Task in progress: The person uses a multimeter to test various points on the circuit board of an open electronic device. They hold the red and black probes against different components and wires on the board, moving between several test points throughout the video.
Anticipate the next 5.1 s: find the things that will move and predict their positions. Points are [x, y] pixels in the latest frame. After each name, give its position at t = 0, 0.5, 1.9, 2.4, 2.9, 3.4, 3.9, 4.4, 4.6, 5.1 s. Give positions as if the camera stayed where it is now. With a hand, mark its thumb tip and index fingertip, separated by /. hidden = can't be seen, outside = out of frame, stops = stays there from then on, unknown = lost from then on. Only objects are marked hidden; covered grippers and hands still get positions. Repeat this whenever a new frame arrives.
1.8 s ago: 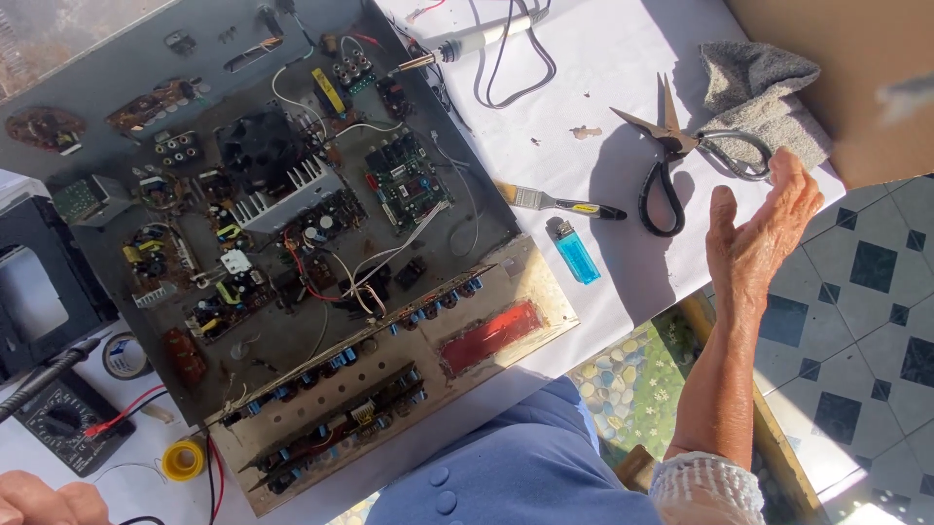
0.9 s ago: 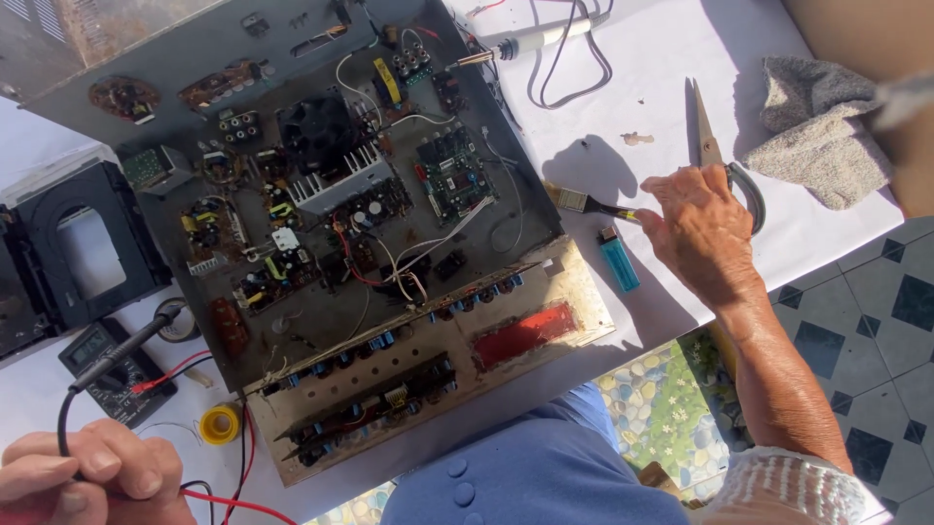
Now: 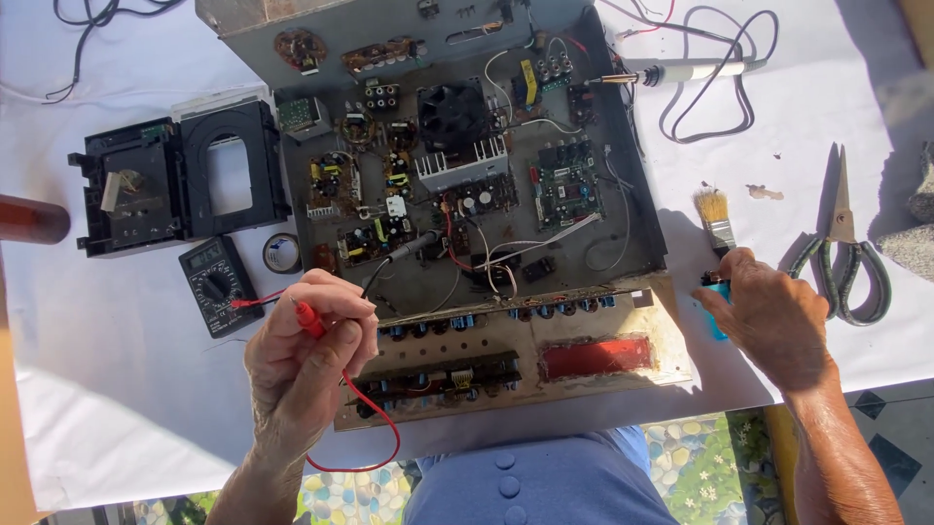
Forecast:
red multimeter probe: [309, 318] [372, 342] outside [112, 497] [267, 261] [512, 196] [348, 94] [450, 150] [472, 148] [363, 68]
black multimeter probe: [412, 246] [464, 269] [200, 342] [183, 330] [392, 114] [589, 47] [565, 29] [473, 123] [501, 113] [553, 27]
blue lighter: [715, 309] [715, 293] [236, 229] [249, 257] stops
left hand: [347, 323]/[365, 319] [403, 345]/[426, 343] [155, 489]/[151, 482] [158, 446]/[156, 440] [289, 220]/[309, 209] [500, 168]/[537, 174] [375, 150]/[400, 86] [433, 222]/[453, 196] [339, 240]/[358, 226] [370, 116]/[402, 90]
right hand: [691, 294]/[733, 278] [539, 290]/[539, 254] [194, 180]/[175, 201] [219, 187]/[189, 186] outside/[402, 58] outside [552, 63]/[517, 41] [447, 155]/[442, 151] [474, 142]/[471, 137] [564, 80]/[490, 23]

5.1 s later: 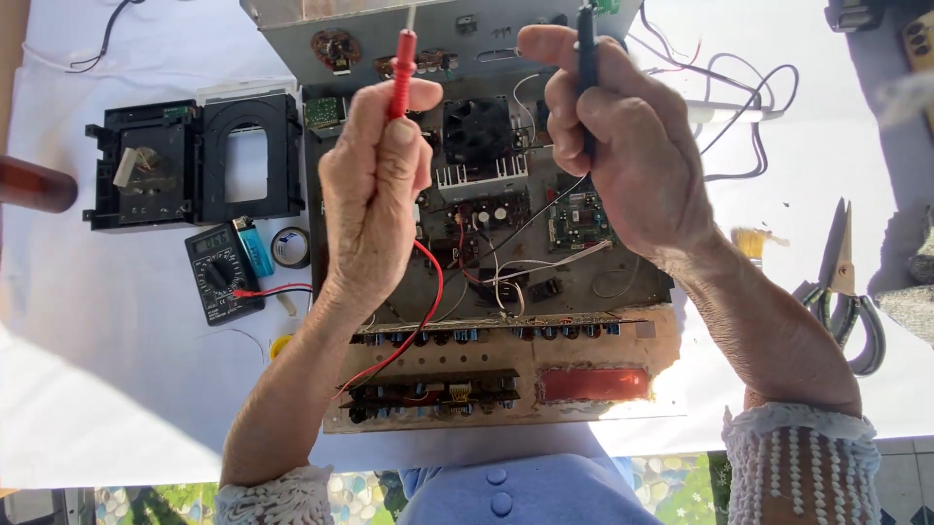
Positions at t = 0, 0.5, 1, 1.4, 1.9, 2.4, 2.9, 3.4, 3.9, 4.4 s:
red multimeter probe: [403, 76] [452, 91] [470, 177] [476, 197] [474, 179] [452, 103] [460, 112] [442, 51] [442, 54] [468, 57]
black multimeter probe: [587, 58] [758, 21] [566, 90] [568, 132] [554, 134] [533, 95] [543, 32] outside [596, 18] [626, 23]
black cooling fan: [479, 131] [479, 131] [479, 131] [479, 131] [479, 131] [479, 131] [476, 124] [479, 78] [484, 73] [502, 31]
left hand: [404, 122]/[436, 101] [437, 100]/[428, 98] [453, 192]/[463, 170] [453, 190]/[464, 184] [464, 198]/[474, 173] [442, 131]/[447, 107] [451, 162]/[460, 108] [462, 83]/[447, 59] [463, 85]/[441, 60] [449, 61]/[457, 65]
right hand: [593, 109]/[526, 48] [759, 51]/[697, 61] [578, 105]/[572, 81] [567, 136]/[554, 126] [548, 136]/[540, 135] [549, 106]/[534, 91] [558, 59]/[552, 38] [598, 33]/[601, 9] [597, 62]/[589, 49] [600, 85]/[606, 33]

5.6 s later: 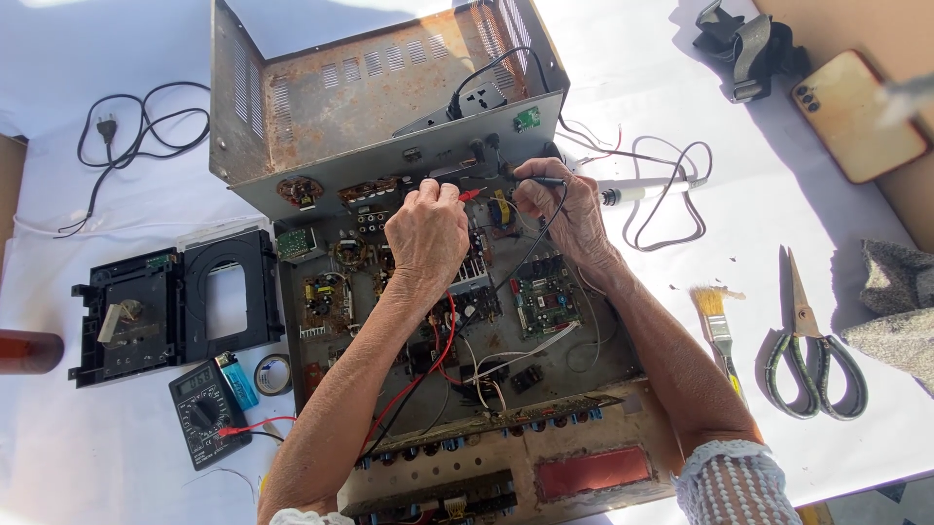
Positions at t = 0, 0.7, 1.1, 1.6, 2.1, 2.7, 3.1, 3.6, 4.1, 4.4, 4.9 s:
red multimeter probe: [466, 197] [471, 207] [474, 208] [472, 208] [472, 208] [466, 206] [474, 202] [471, 197] [453, 208] stops
black multimeter probe: [539, 179] [530, 166] [529, 164] [526, 165] stops
left hand: [460, 207]/[450, 200] [465, 220]/[456, 209] [465, 220]/[458, 207] [462, 221]/[455, 209] [461, 219]/[457, 208] [457, 218]/[449, 208] [460, 218]/[454, 206] [452, 216]/[455, 196] [441, 225]/[425, 223] [423, 226]/[417, 221] [428, 229]/[420, 227]
right hand: [518, 183]/[515, 176] [511, 163]/[509, 153] [513, 163]/[510, 151] [513, 166]/[510, 155] stops

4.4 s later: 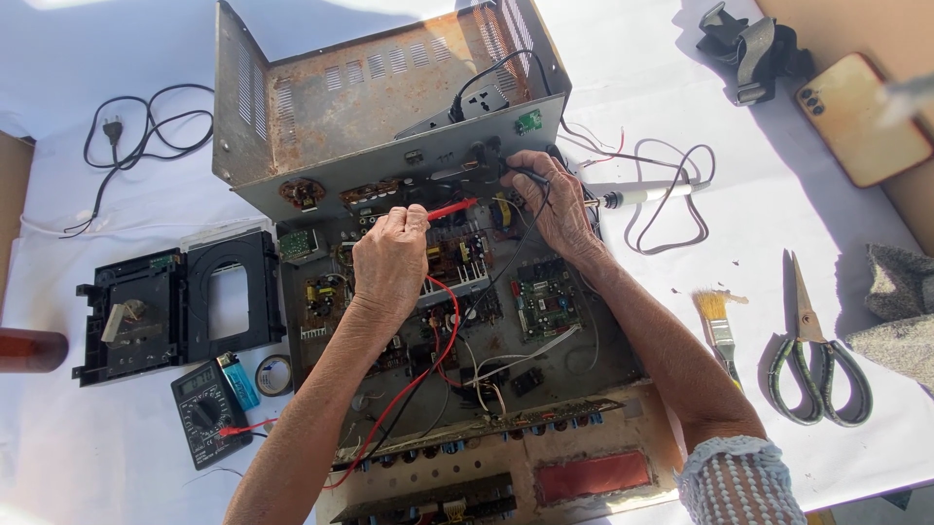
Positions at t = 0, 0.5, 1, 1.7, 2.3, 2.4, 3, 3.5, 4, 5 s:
red multimeter probe: [448, 210] [451, 212] [449, 215] [430, 220] [399, 228] [400, 227] [410, 225] stops
black multimeter probe: [525, 172] [525, 172] [525, 172] [534, 174] [461, 206] [459, 206] [457, 212] [458, 214] [456, 217] [463, 215]
left hand: [424, 228]/[419, 223] [429, 232]/[421, 229] [412, 242]/[418, 230] [391, 246]/[396, 235] [375, 252]/[371, 244] [376, 251]/[371, 244] [381, 253]/[382, 242] [385, 255]/[383, 243] [387, 258]/[384, 246] [387, 260]/[384, 252]
right hand: [516, 171]/[512, 160] [516, 173]/[510, 162] [516, 174]/[512, 162] [520, 174]/[511, 165] [448, 210]/[439, 211] [445, 208]/[437, 208] [444, 216]/[438, 211] stops

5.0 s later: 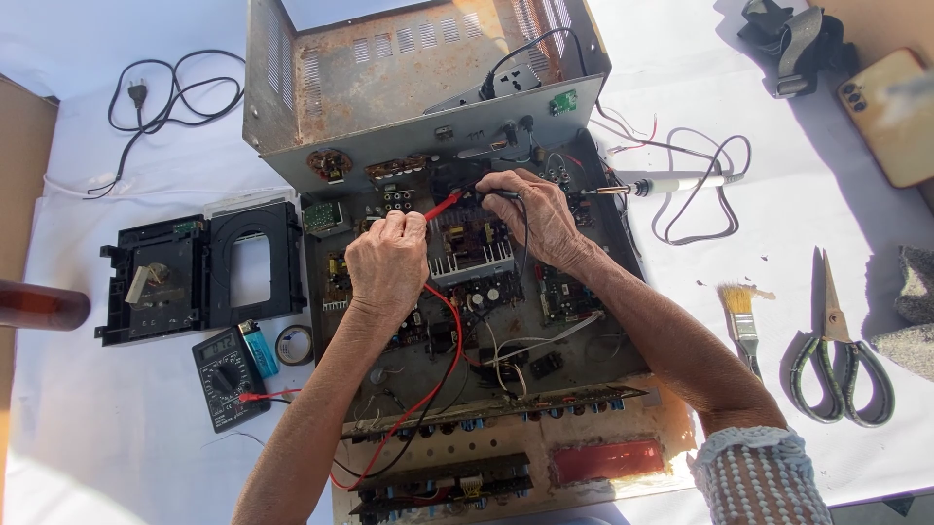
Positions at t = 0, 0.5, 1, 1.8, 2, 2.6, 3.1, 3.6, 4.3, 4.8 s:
red multimeter probe: [441, 207] [441, 205] [441, 205] [444, 204] [444, 205] [446, 204] [449, 214] [449, 211] [427, 213] [431, 224]
left hand: [414, 236]/[412, 228] [416, 233]/[415, 225] [417, 235]/[417, 225] [417, 233]/[421, 221] [419, 232]/[420, 223] [430, 235]/[430, 225] [437, 248]/[433, 237] [432, 246]/[432, 235] [407, 246]/[407, 238] [414, 246]/[405, 242]

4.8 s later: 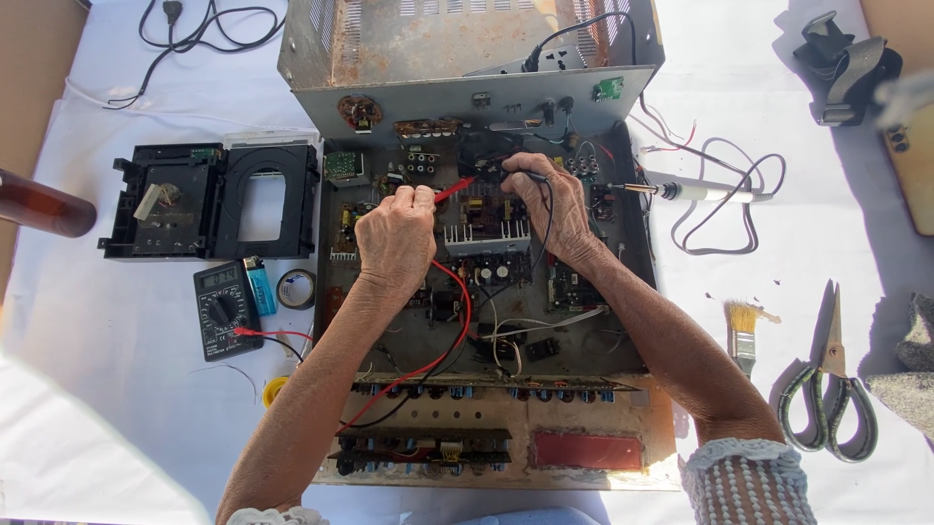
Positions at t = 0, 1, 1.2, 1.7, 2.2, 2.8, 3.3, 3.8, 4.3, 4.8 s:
red multimeter probe: [451, 190] [484, 448] [441, 496] [197, 268] [459, 234] [430, 203] [440, 178] stops
black multimeter probe: [525, 174] [505, 211] [385, 233] [481, 131] [561, 137] [524, 159] [521, 166] [522, 161] [524, 154] [527, 164]
left hand: [431, 209]/[422, 204] [438, 435]/[442, 438] [384, 475]/[407, 474] [137, 332]/[159, 328] [418, 241]/[415, 253] [408, 211]/[406, 222] [420, 188]/[413, 194] [427, 186]/[419, 188] stops
right hand: [517, 172]/[506, 161] [468, 219]/[452, 193] [354, 245]/[348, 229] [465, 133]/[452, 126] [579, 126]/[553, 129] [509, 153]/[497, 155] [511, 162]/[499, 155] [509, 160]/[498, 156] [509, 148]/[500, 148] [515, 161]/[506, 155]

